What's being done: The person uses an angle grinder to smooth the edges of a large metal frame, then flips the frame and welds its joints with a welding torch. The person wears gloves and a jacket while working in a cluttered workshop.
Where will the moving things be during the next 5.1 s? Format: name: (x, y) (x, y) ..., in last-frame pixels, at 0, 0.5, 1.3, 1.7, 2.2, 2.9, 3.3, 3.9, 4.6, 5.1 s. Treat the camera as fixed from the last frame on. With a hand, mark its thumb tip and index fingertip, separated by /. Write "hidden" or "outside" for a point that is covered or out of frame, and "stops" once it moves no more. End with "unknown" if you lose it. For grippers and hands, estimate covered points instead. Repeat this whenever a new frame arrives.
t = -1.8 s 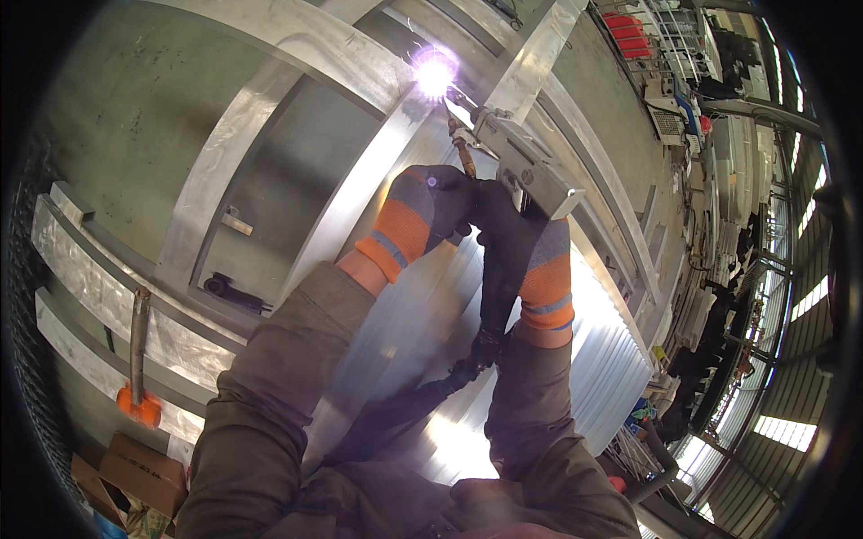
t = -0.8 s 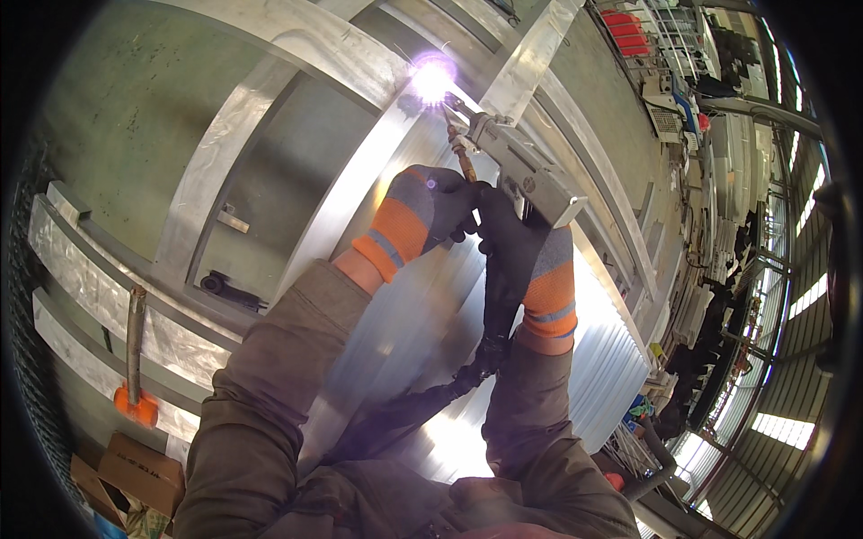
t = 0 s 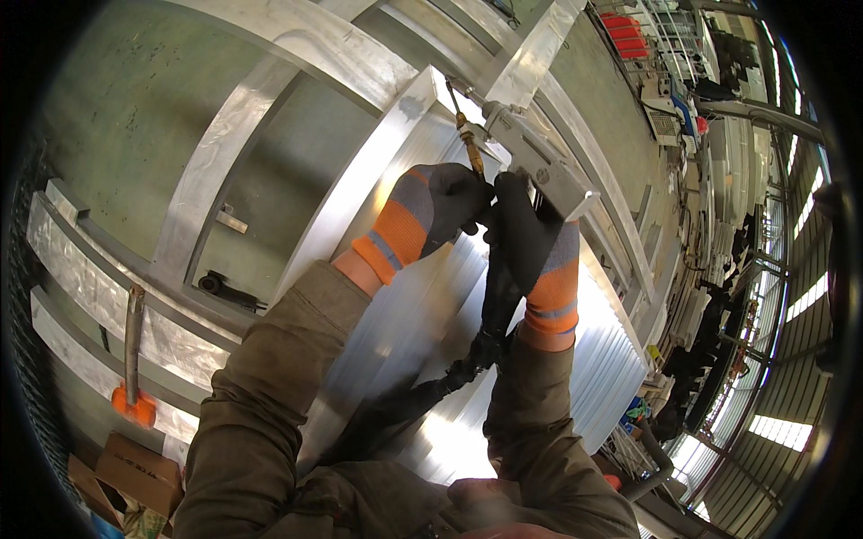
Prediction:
silver handheld welding torch with black cable: (534, 162) (565, 185) (658, 461) outside outside (269, 492) (263, 486) (259, 489) stops
left hand: (486, 189)/(487, 201) (506, 213)/(511, 218) (348, 491)/(348, 477) (329, 501)/(318, 491) (287, 426)/(269, 420) (296, 445)/(274, 433) (295, 441)/(281, 435) (295, 444)/(278, 436) stops
right hand: (505, 182)/(499, 187) (531, 231)/(524, 230) (614, 487)/(628, 468) outside outside (296, 501)/(280, 492) (290, 496)/(272, 484) (287, 499)/(269, 489) stops

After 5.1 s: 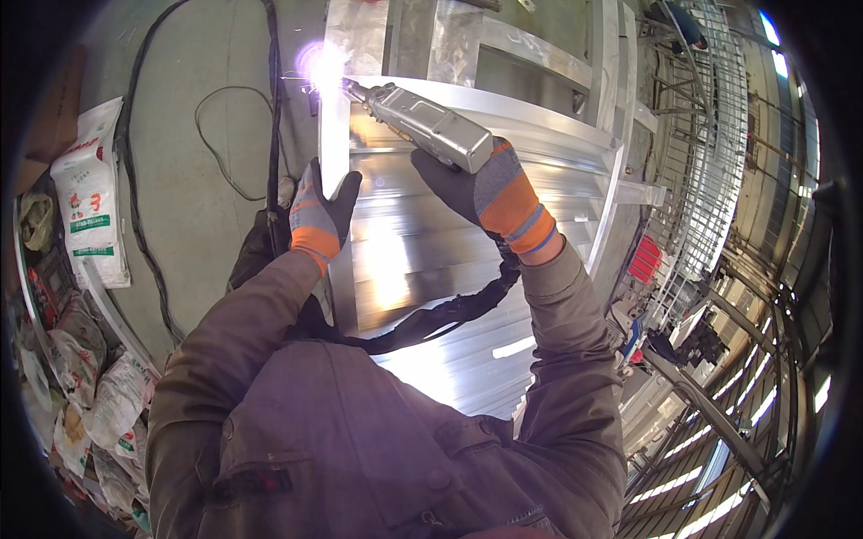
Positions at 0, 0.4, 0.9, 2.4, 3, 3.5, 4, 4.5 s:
silver handheld welding torch with black cable: (429, 127) (434, 132) (438, 136) (486, 172) (478, 172) (455, 122) (435, 139) (429, 127)
right hand: (418, 159)/(424, 142) (423, 165)/(427, 150) (426, 172)/(431, 152) (484, 207)/(470, 195) (479, 235)/(451, 210) (434, 163)/(428, 159) (413, 184)/(419, 167) (405, 173)/(411, 164)

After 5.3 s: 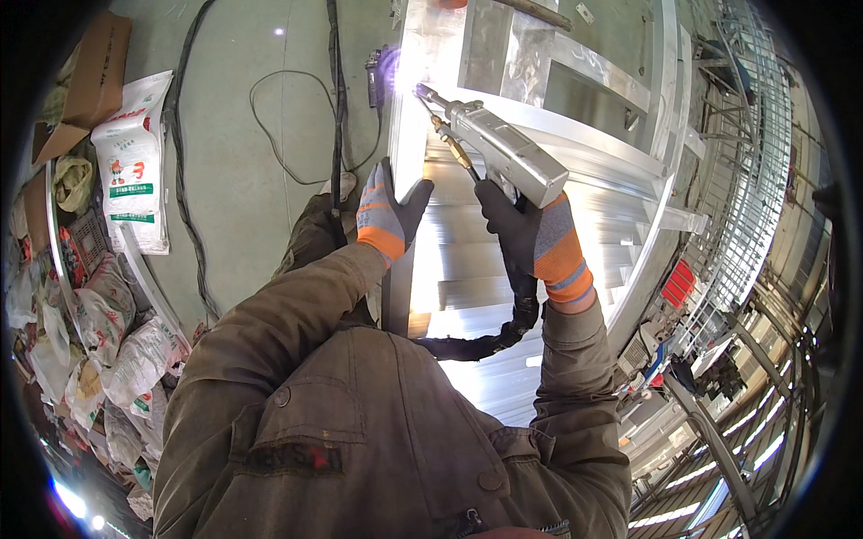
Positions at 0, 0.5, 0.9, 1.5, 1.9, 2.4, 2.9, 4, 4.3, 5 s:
silver handheld welding torch with black cable: (506, 152) (508, 155) (542, 191) (531, 183) (531, 176) (533, 176) (533, 178) (530, 196) (527, 199) (545, 270)
left hand: (427, 185)/(388, 160) (419, 183)/(395, 164) (424, 184)/(404, 165) (407, 182)/(390, 160) (405, 183)/(391, 163) (410, 183)/(391, 160) (412, 178)/(400, 164) (414, 183)/(404, 155) (412, 178)/(400, 153) (440, 383)/(456, 364)
right hand: (480, 191)/(485, 170) (483, 197)/(490, 171) (543, 217)/(516, 213) (538, 206)/(506, 213) (536, 197)/(501, 206) (533, 191)/(496, 210) (536, 193)/(498, 213) (530, 214)/(491, 231) (526, 218)/(490, 235) (536, 293)/(504, 287)

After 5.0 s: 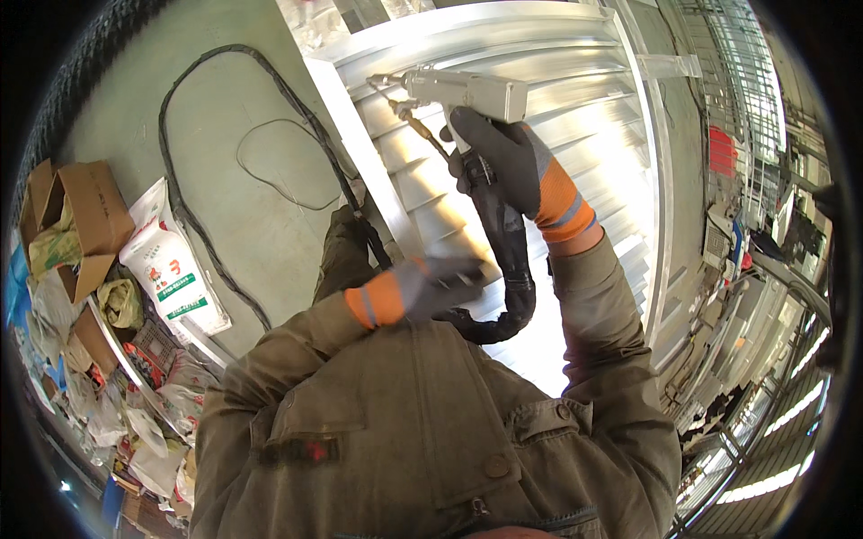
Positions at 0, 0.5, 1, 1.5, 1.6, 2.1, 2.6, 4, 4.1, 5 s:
silver handheld welding torch with black cable: (461, 94) (449, 111) (441, 94) (426, 112) (430, 114) (436, 98) (427, 92) (434, 101) (436, 103) (446, 125)
left hand: (469, 294)/(481, 270) (530, 325)/(532, 306) (518, 279)/(521, 281) (517, 268)/(520, 273) (520, 268)/(522, 269) (516, 270)/(517, 276) (513, 267)/(518, 270) (518, 270)/(520, 272) (520, 272)/(522, 274) (533, 295)/(527, 294)
right hand: (459, 113)/(445, 139) (479, 140)/(447, 166) (469, 111)/(440, 128) (463, 108)/(456, 139) (460, 108)/(461, 139) (459, 115)/(440, 132) (451, 112)/(427, 124) (455, 120)/(433, 140) (457, 123)/(436, 140) (469, 146)/(448, 165)

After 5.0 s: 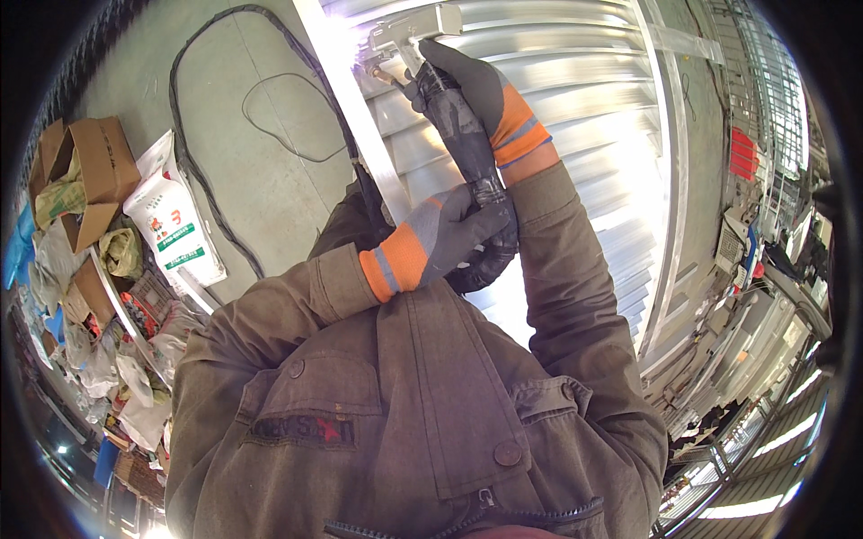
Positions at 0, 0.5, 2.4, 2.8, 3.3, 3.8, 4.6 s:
silver handheld welding torch with black cable: (409, 30) (448, 46) (428, 54) (429, 62) (424, 70) (429, 81) (443, 113)
left hand: (506, 213)/(502, 218) (510, 244)/(508, 242) (499, 236)/(501, 236) (503, 245)/(503, 244) (504, 258)/(507, 258) (505, 271)/(505, 270) (516, 277)/(517, 274)
right hand: (431, 47)/(414, 72) (466, 69)/(440, 92) (433, 71)/(420, 111) (432, 82)/(424, 124) (428, 97)/(419, 132) (434, 107)/(420, 136) (454, 143)/(438, 151)

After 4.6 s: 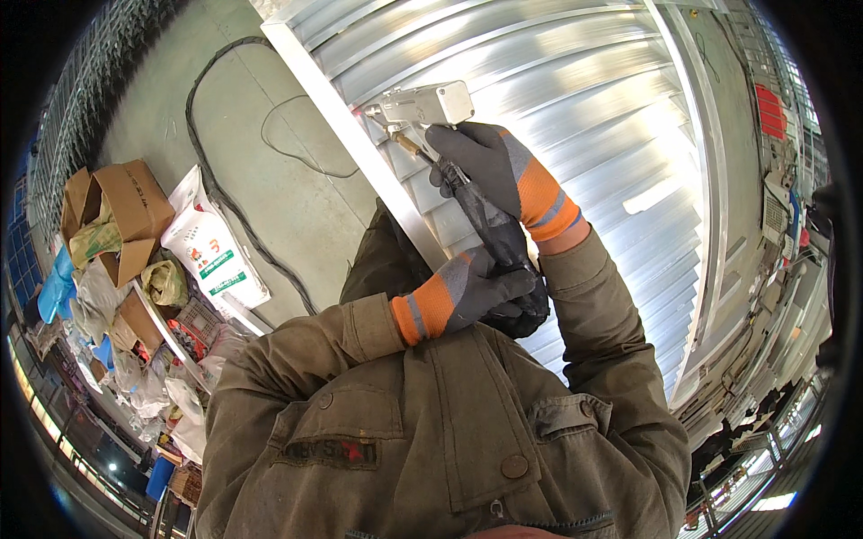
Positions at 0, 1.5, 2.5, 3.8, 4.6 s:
silver handheld welding torch with black cable: (421, 108) (416, 105) (424, 119) (457, 157) (449, 149)
left hand: (532, 278)/(535, 274) (524, 268)/(527, 266) (536, 286)/(533, 280) (545, 317)/(545, 315) (543, 300)/(546, 303)
right hand: (435, 137)/(428, 149) (423, 126)/(417, 154) (436, 144)/(430, 160) (470, 187)/(452, 196) (461, 175)/(450, 193)

